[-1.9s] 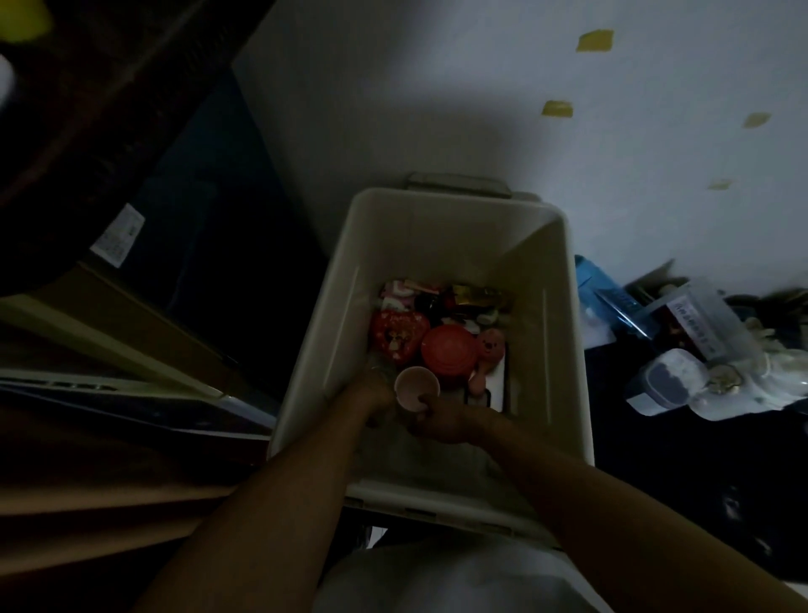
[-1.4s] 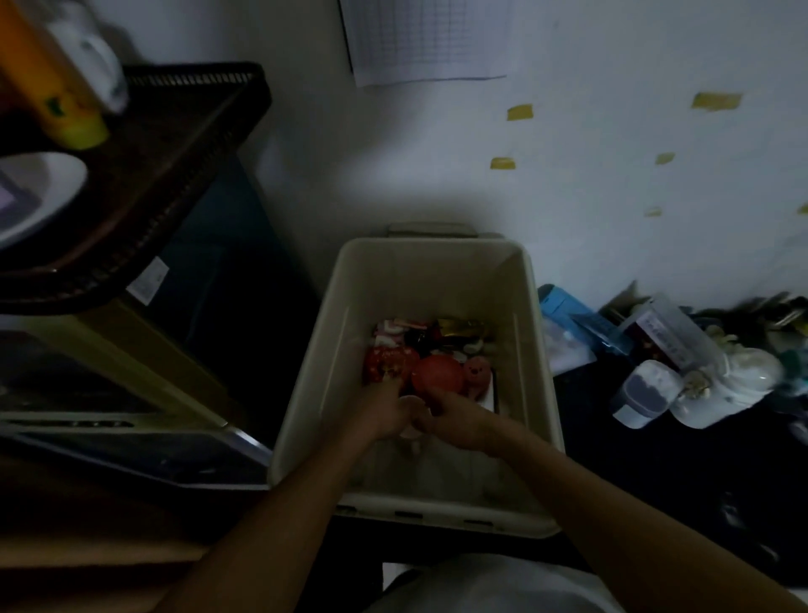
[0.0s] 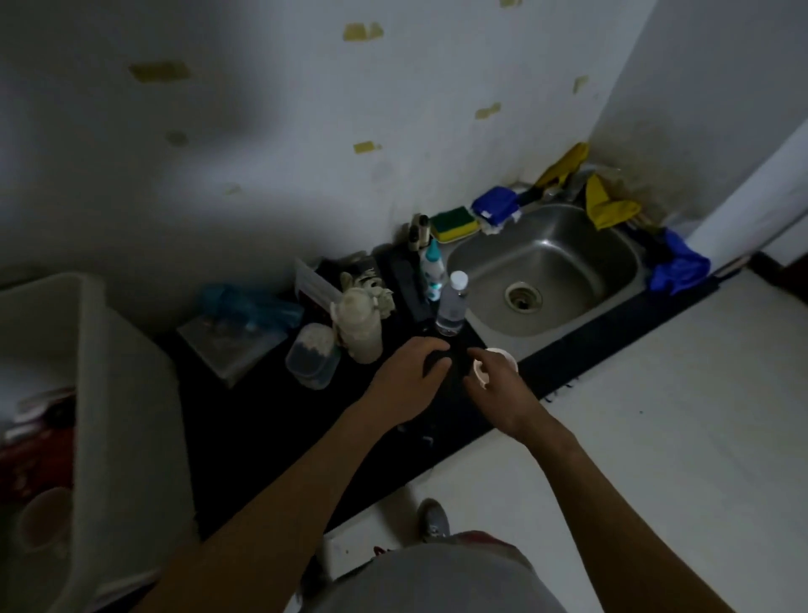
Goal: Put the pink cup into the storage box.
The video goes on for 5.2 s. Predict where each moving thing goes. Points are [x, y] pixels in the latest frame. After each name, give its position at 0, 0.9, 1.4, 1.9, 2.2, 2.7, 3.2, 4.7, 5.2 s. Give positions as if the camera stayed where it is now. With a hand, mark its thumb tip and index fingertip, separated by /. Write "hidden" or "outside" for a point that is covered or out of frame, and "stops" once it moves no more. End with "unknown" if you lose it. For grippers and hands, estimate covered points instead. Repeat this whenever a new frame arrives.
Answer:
pink cup: [496, 367] [488, 372] [403, 361] [155, 360] outside outside [97, 497] hidden [91, 511]
left hand: [446, 360]/[446, 347] [465, 382]/[463, 371] [405, 371]/[395, 335] [186, 390]/[133, 328] outside outside [7, 525]/[25, 489] [35, 542]/[39, 542] [5, 519]/[25, 481]
right hand: [463, 379]/[462, 355] [499, 377]/[501, 377] [416, 349]/[408, 352] [175, 330]/[185, 353] outside [11, 483]/[30, 474] [73, 491]/[110, 481] unknown

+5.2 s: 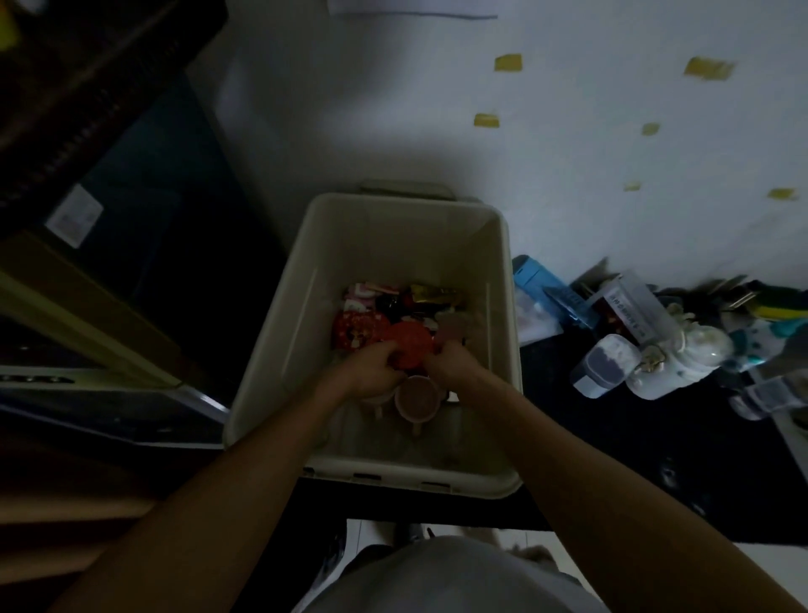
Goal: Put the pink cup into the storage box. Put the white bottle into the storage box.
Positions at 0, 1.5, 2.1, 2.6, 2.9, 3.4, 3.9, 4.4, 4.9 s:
white bottle: [679, 361] [679, 361] [681, 363] [693, 368] [686, 341] [606, 265] [423, 312] [381, 338] [367, 389]
left hand: [406, 374]/[411, 352] [660, 342]/[655, 314] [690, 361]/[682, 344] [692, 357]/[688, 339] [695, 346]/[687, 304] [652, 282]/[620, 209] [452, 320]/[403, 266] [403, 347]/[353, 309] [367, 360]/[346, 342]
right hand: [423, 357]/[432, 350] [706, 331]/[694, 308] [695, 367]/[688, 329] [707, 360]/[701, 311] [704, 335]/[704, 277] [637, 262]/[627, 167] [448, 312]/[438, 254] [377, 402]/[384, 324] [372, 434]/[372, 373]

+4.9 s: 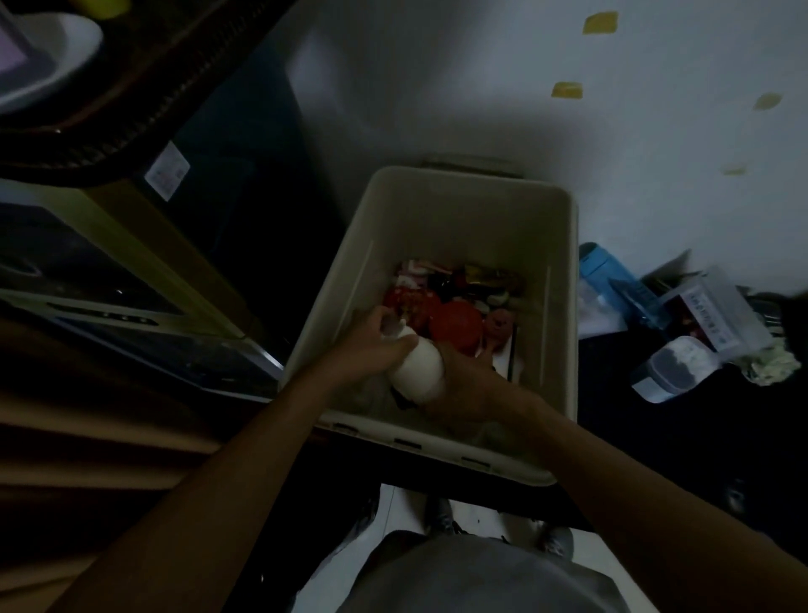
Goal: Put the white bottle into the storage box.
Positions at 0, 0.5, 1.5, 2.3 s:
white bottle: [413, 363] [396, 393] [394, 401] [394, 404]
left hand: [416, 334]/[396, 315] [382, 364]/[387, 348] [388, 388]/[390, 376] [417, 369]/[404, 366]
right hand: [415, 406]/[419, 348] [409, 407]/[425, 373] [406, 423]/[413, 379] [408, 424]/[404, 367]

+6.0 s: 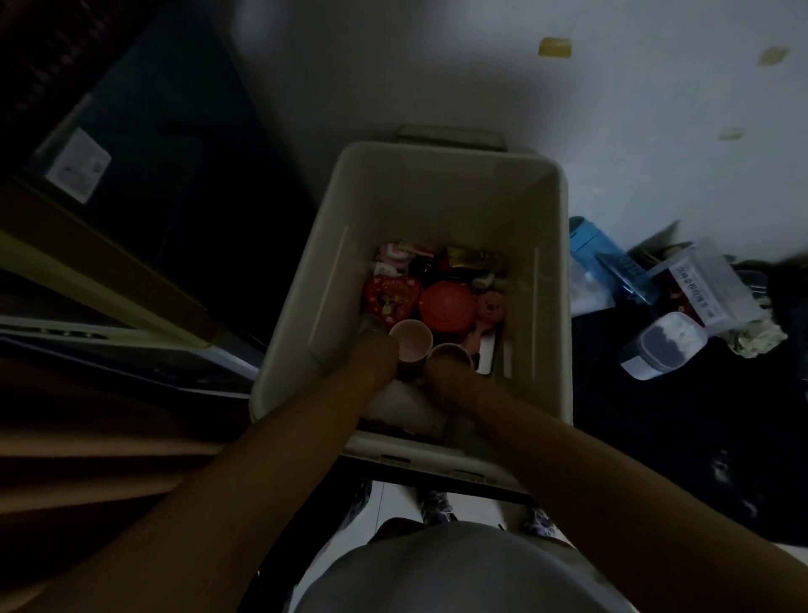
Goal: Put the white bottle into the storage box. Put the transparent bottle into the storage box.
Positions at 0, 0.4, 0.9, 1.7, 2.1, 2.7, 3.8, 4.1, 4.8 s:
transparent bottle with white cap: hidden hidden hidden outside outside outside outside outside [754, 255]
left hand: [393, 363]/[382, 347] [402, 362]/[384, 343] [415, 378]/[392, 354] [537, 274]/[544, 236] [678, 292]/[678, 254] outside outside outside outside
right hand: [422, 379]/[419, 356] [416, 380]/[415, 369] [420, 393]/[415, 377] [555, 281]/[542, 247] [697, 308]/[693, 264] outside outside outside outside

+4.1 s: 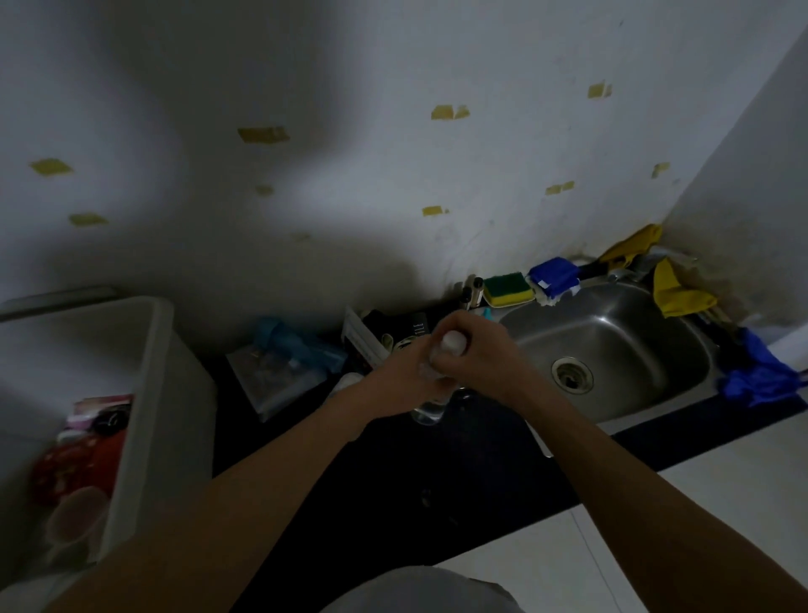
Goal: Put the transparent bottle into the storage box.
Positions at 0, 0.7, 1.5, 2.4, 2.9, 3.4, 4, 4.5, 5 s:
transparent bottle with white cap: [438, 378] [191, 362] [15, 515] hidden hidden [97, 591] [39, 612] [39, 612] hidden
left hand: [456, 385]/[464, 355] [182, 325]/[198, 319] [21, 486]/[26, 477] unknown
right hand: [435, 357]/[435, 338] [157, 279]/[167, 278] outside unknown

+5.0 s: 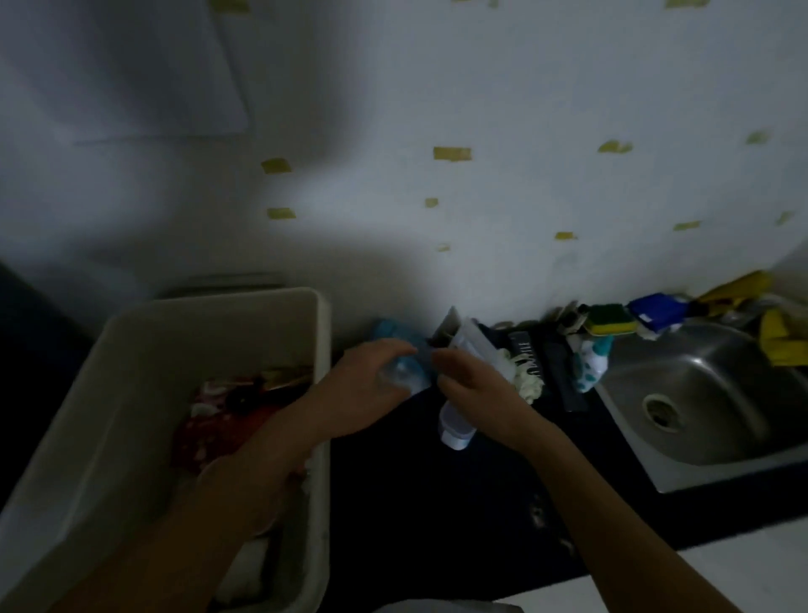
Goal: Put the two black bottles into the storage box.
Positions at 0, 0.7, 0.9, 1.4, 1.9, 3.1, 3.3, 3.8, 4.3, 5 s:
black bottle with lettering: [561, 372] [561, 372] [561, 372] [561, 366] [554, 352] [516, 374] [514, 374] [490, 345] [366, 282] [164, 363]
black bottle with lettering: [525, 356] [525, 356] [525, 356] [525, 356] hidden [571, 386] [574, 385] [564, 350] [441, 308] [266, 358]
left hand: [408, 389]/[411, 348] [497, 385]/[496, 366] [524, 392]/[519, 375] [550, 408]/[551, 394] [574, 372]/[560, 366] [553, 381]/[526, 372] [548, 383]/[524, 372] [522, 360]/[500, 343] [391, 311]/[371, 291] [172, 399]/[130, 369]
right hand: [441, 380]/[429, 354] [538, 372]/[528, 357] [568, 380]/[567, 363] [566, 406]/[571, 385] [572, 396]/[585, 369] [562, 435]/[581, 415] [574, 425]/[590, 412] [581, 376]/[592, 358] [459, 330]/[469, 307] [233, 386]/[263, 322]

